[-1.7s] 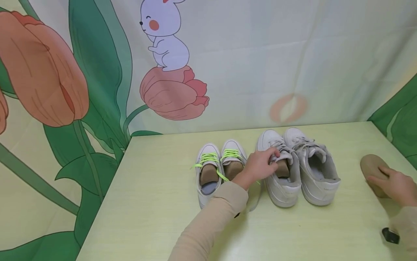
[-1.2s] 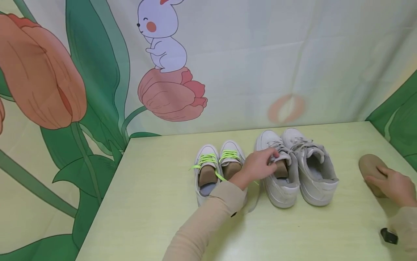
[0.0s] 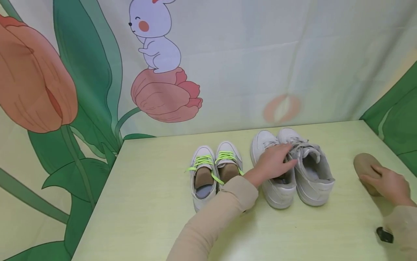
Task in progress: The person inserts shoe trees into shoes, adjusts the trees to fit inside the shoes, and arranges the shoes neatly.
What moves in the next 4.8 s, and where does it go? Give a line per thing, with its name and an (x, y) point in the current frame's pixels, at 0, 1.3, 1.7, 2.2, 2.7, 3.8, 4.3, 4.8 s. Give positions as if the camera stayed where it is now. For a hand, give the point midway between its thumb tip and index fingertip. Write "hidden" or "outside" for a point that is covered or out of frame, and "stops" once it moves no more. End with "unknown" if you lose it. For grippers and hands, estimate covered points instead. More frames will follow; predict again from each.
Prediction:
left hand: (281, 150) (292, 149) (292, 150) (291, 149) (290, 148) stops

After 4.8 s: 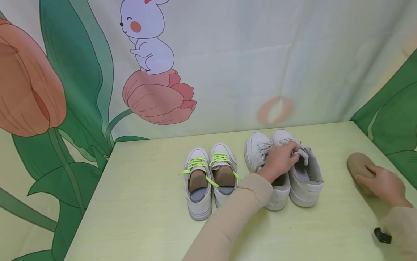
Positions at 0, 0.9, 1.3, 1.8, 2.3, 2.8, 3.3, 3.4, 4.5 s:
brown foam shoe tree: (362, 173) (361, 163) (354, 161) (346, 163) (340, 168) (334, 174) (326, 178) (323, 179) (321, 176)
right hand: (339, 164) (337, 155) (331, 155) (325, 157) (320, 161) (315, 167) (305, 171) (303, 172) (299, 167)

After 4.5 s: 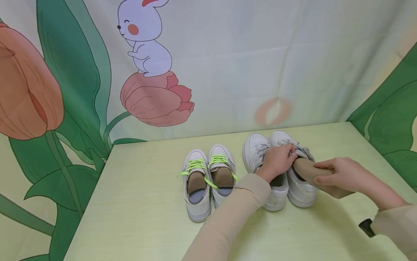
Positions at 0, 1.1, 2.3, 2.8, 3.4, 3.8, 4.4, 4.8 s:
brown foam shoe tree: (319, 176) (310, 175) (311, 178) (310, 180) (309, 181) (309, 178) (308, 174) (306, 175)
left hand: (280, 152) (280, 152) (289, 149) stops
right hand: (297, 168) (287, 166) (298, 169) (298, 173) (297, 174) (297, 170) stops

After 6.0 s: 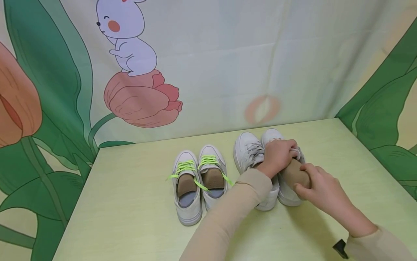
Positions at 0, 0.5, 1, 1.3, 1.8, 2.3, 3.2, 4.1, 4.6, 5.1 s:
brown foam shoe tree: (295, 175) (295, 170) (293, 169) (293, 169) (293, 166) stops
right hand: (285, 171) (285, 167) (280, 162) (277, 164) (279, 161) (283, 160) (279, 163) (283, 161) (281, 159) (279, 158)

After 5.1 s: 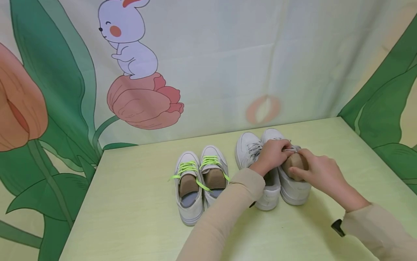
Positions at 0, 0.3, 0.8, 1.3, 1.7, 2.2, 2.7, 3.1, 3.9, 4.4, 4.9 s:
brown foam shoe tree: (296, 165) (295, 165) (295, 165) (295, 165) (294, 165) (293, 164) (291, 163) (291, 162) stops
left hand: (277, 149) (276, 149) (271, 148) stops

